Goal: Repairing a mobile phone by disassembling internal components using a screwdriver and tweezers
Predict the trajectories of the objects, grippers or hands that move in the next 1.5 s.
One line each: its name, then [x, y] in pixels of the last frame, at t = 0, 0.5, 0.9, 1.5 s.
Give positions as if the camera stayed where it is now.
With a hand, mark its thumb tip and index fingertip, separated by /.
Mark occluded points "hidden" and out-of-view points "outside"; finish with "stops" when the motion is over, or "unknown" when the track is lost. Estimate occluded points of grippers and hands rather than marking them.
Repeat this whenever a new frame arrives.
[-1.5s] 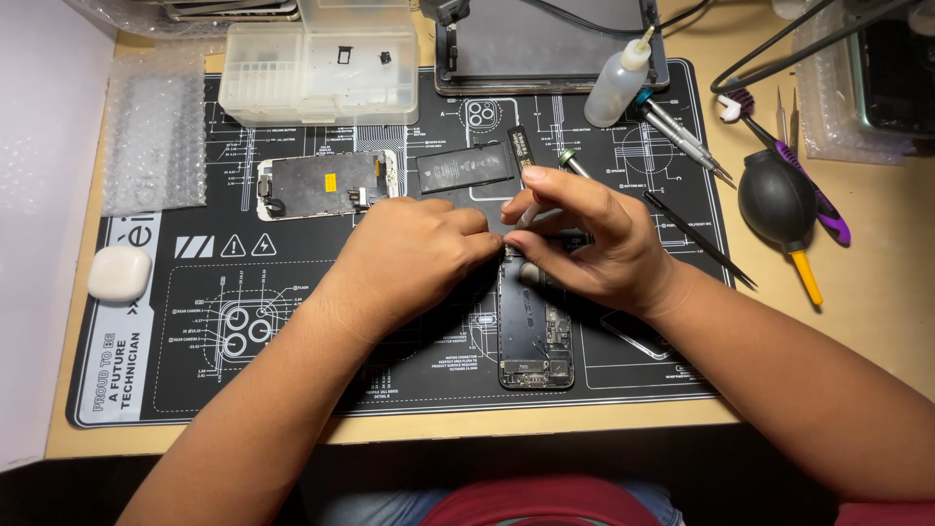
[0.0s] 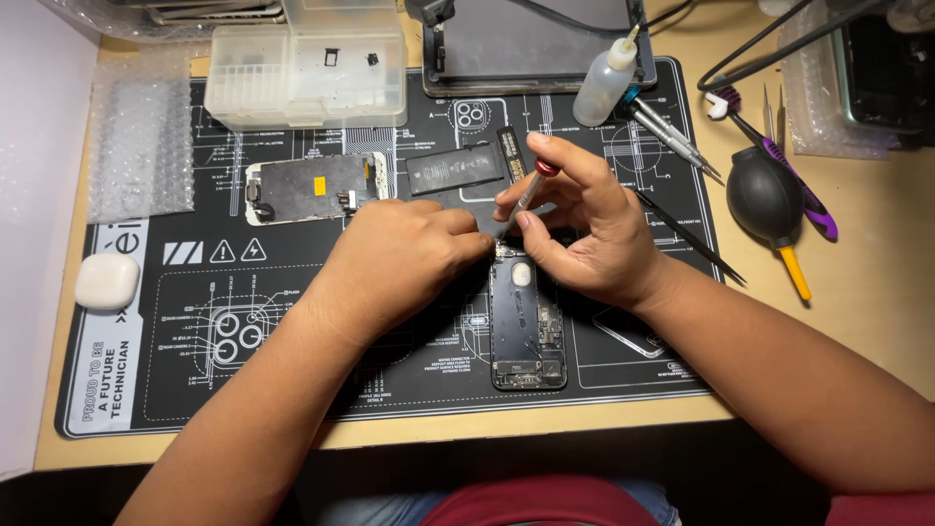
right hand: [520, 219]/[531, 138] [506, 227]/[513, 165] [517, 219]/[526, 144] [519, 217]/[533, 136]

